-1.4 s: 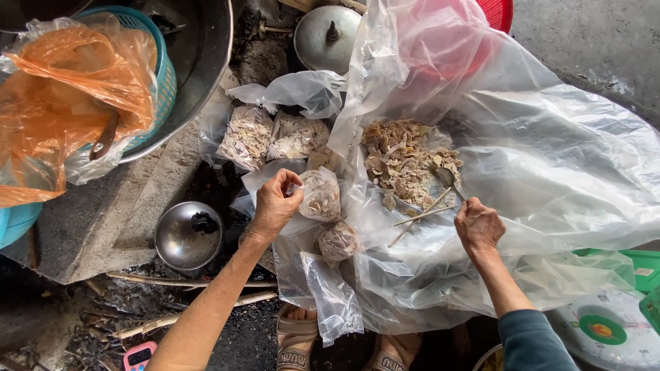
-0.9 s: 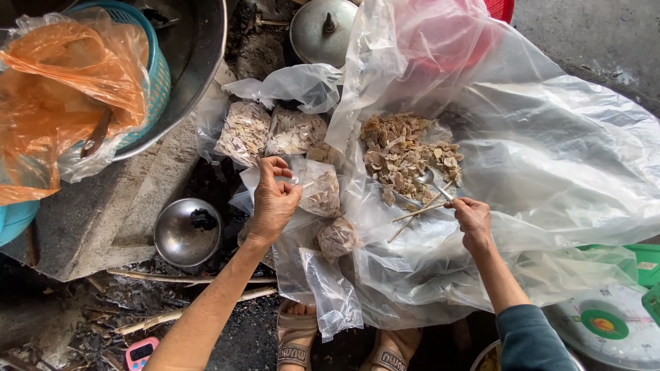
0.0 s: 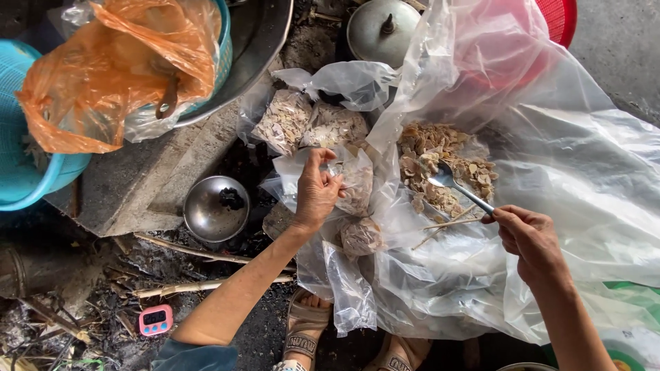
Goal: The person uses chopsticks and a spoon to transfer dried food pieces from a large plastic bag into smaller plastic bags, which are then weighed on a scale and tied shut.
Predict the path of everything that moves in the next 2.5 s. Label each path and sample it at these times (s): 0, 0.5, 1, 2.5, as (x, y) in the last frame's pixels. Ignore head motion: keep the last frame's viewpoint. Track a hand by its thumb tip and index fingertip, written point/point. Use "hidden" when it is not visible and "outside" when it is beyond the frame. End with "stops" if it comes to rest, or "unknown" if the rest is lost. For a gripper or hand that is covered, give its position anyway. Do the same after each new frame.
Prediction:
metal spoon: (461, 190) (448, 178) (423, 171) (477, 183)
left hand: (343, 173)/(335, 159) (331, 190)/(357, 167) (347, 183)/(350, 137) (348, 192)/(346, 143)
right hand: (494, 211)/(483, 220) (484, 196)/(473, 209) (462, 185)/(454, 203) (499, 202)/(492, 212)

